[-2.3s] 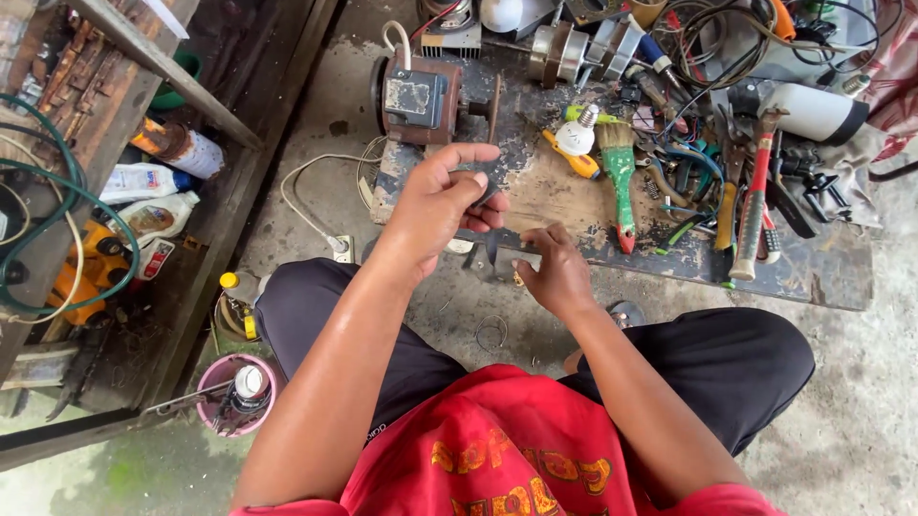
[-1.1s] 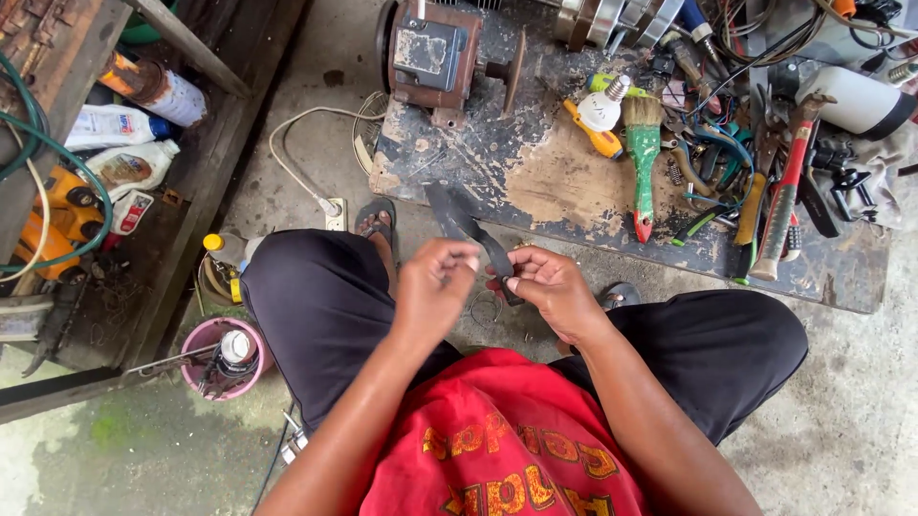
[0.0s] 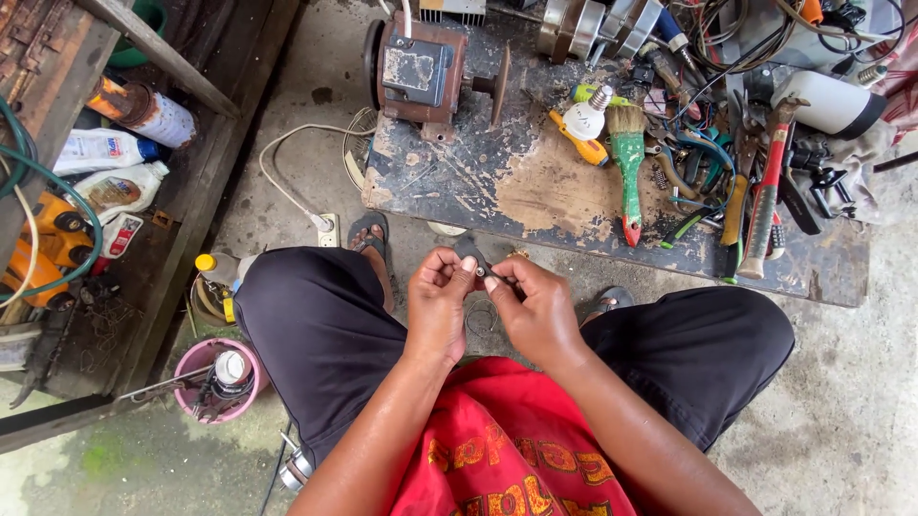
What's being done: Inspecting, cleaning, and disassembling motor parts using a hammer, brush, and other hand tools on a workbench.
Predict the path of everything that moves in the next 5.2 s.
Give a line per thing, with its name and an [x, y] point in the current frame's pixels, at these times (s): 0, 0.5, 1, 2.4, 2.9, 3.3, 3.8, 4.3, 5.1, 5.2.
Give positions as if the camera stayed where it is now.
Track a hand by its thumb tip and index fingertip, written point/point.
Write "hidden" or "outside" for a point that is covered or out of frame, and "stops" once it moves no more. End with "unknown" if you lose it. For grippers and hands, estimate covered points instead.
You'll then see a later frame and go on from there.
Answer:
black rubber strip: [473, 258] [466, 262] [503, 236] [517, 158] [646, 77] [611, 133] [608, 166] [585, 172] [463, 160] [461, 186]
rusty electric motor with grinding disc: [426, 76] [426, 76] [426, 76] [426, 76] [426, 76] [426, 76] [426, 76] [431, 81] [422, 38] [423, 38]
left hand: [471, 258]/[469, 265] [468, 271]/[465, 275] [490, 231]/[488, 236] [521, 160]/[523, 155] [644, 93]/[642, 73] [605, 156]/[602, 164] [603, 191]/[601, 199] [428, 117]/[445, 31] [419, 36]/outside [426, 33]/outside
right hand: [490, 283]/[487, 282] [479, 284]/[470, 268] [511, 240]/[507, 226] [696, 77]/[687, 76] [681, 161]/[680, 156] [826, 122]/[821, 113] [603, 174]/[587, 145] [591, 210]/[574, 165] [461, 215]/[450, 179] [456, 231]/[452, 190]

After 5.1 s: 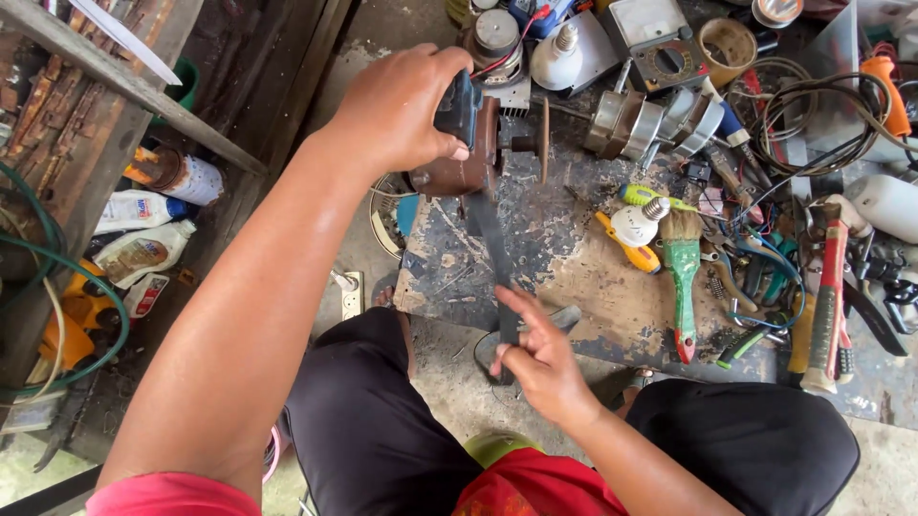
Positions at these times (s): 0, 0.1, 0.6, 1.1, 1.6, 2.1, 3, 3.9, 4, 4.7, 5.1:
black rubber strip: [503, 287] [499, 304] [505, 291] [489, 275] [475, 273] [469, 279] [459, 302] [466, 290] stops
rusty electric motor with grinding disc: [459, 140] [460, 140] [461, 127] [460, 127] [457, 130] [469, 153] [463, 185] [457, 191] [459, 188] stops
left hand: [460, 157]/[464, 70] [467, 152]/[474, 62] [479, 130]/[493, 46] [478, 125]/[504, 33] [473, 133]/[496, 40] [481, 179]/[496, 92] [462, 212]/[494, 178] [454, 236]/[483, 197] [454, 233]/[486, 189] [458, 232]/[499, 170] [481, 249]/[490, 166]
right hand: [501, 349]/[489, 307] [493, 356]/[489, 306] [488, 346]/[499, 300] [459, 342]/[475, 292] [445, 341]/[461, 288] [443, 339]/[459, 286] [449, 360]/[454, 311] [457, 356]/[462, 311] [458, 356]/[463, 311] [469, 357]/[467, 325] [490, 349]/[484, 331]

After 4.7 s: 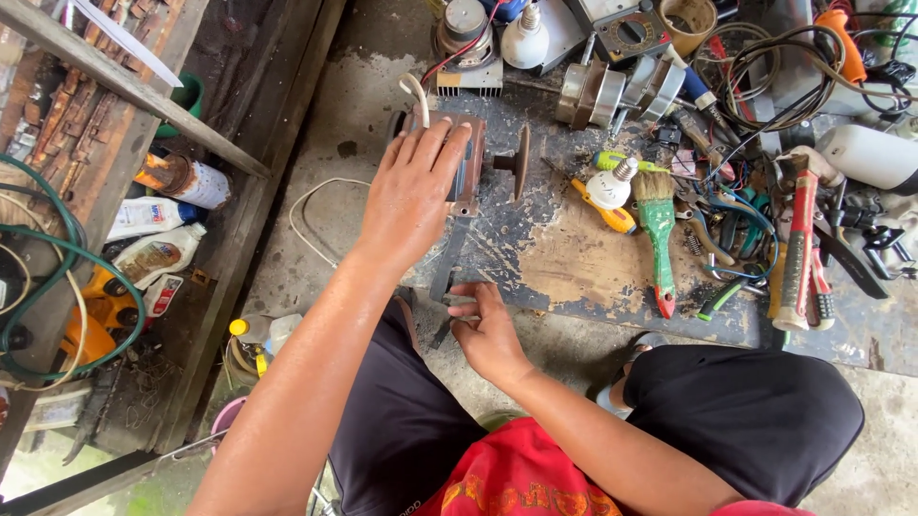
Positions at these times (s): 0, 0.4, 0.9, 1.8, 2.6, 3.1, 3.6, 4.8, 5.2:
rusty electric motor with grinding disc: [442, 162] [444, 161] [440, 150] [447, 139] [425, 148] [436, 143] [449, 140] [467, 134] [455, 136]
green paintbrush with red tip: [658, 229] [658, 229] [658, 229] [658, 229] [658, 229] [658, 229] [658, 229] [565, 233] [540, 234]
small white LED bulb: [610, 188] [610, 188] [610, 188] [610, 188] [610, 188] [603, 177] [628, 177] [622, 160] [622, 160]
left hand: [435, 198]/[464, 133] [456, 211]/[453, 127] [468, 186]/[440, 132] [464, 179]/[437, 128] [433, 164]/[427, 136] [435, 166]/[431, 136] [448, 159]/[439, 127] [463, 138]/[457, 118] [461, 140]/[455, 119]
right hand: [457, 323]/[454, 294] [476, 314]/[469, 297] [559, 210]/[555, 186] [560, 216]/[556, 199] [547, 184]/[548, 159] [572, 205]/[573, 180] [636, 192]/[644, 166] [556, 244]/[559, 235] [533, 246]/[534, 221]

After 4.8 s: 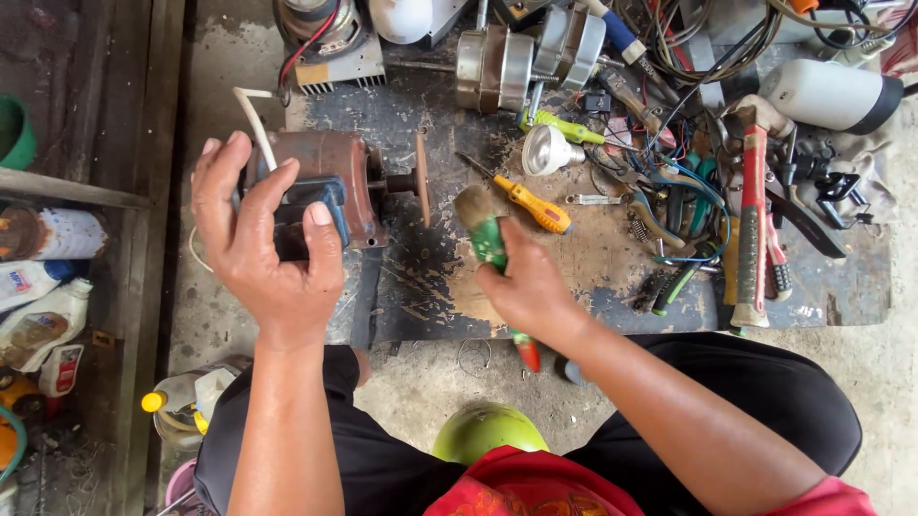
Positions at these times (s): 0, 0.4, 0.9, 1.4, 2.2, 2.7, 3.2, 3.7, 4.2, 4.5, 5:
rusty electric motor with grinding disc: [316, 193] [298, 199] [288, 208] [295, 203] [293, 202] [291, 199] [289, 203] [290, 201] stops
green paintbrush with red tip: [492, 251] [459, 255] [450, 259] [445, 257] [440, 260] [437, 280] [472, 251] [460, 246] [453, 252] [440, 254] [446, 254]
right hand: [484, 268]/[485, 256] [458, 273]/[456, 237] [459, 275]/[456, 227] [448, 274]/[450, 230] [432, 270]/[434, 258] [431, 290]/[437, 289] [466, 263]/[484, 215] [464, 259]/[477, 243] [456, 271]/[473, 251] [438, 272]/[457, 250] [442, 272]/[464, 257]

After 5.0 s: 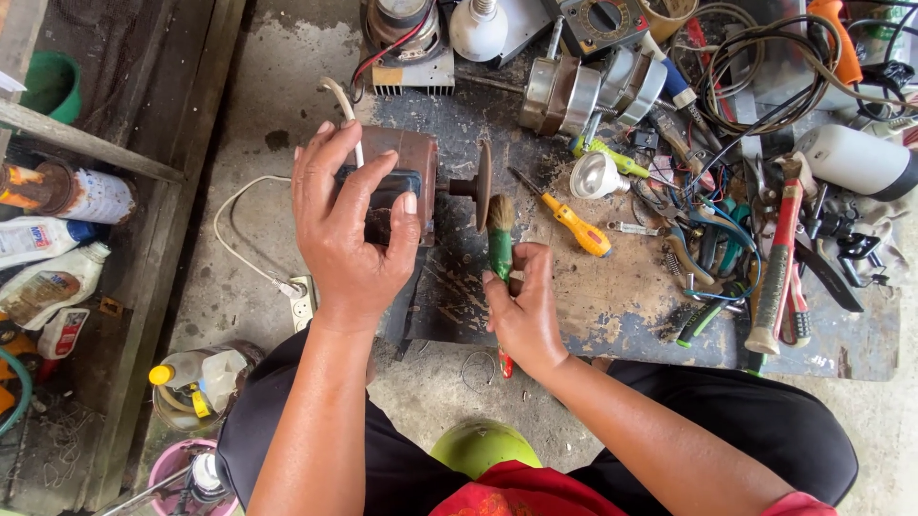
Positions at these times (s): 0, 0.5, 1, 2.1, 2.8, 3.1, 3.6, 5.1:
rusty electric motor with grinding disc: [387, 186] [377, 187] [373, 196] [402, 196] [434, 191] [437, 192] [437, 192] [359, 220]
green paintbrush with red tip: [501, 258] [500, 256] [489, 269] [522, 235] [537, 210] [536, 213] [554, 202] [627, 242]
left hand: [403, 194]/[397, 164] [401, 197]/[394, 162] [400, 199]/[392, 168] [415, 198]/[403, 167] [422, 195]/[411, 161] [423, 195]/[412, 161] [422, 194]/[413, 161] [395, 217]/[385, 176]
right hand: [487, 277]/[508, 265] [487, 279]/[506, 263] [480, 297]/[498, 282] [536, 268]/[537, 242] [570, 231]/[552, 222] [568, 233]/[546, 226] [571, 234]/[555, 204] [618, 291]/[644, 249]

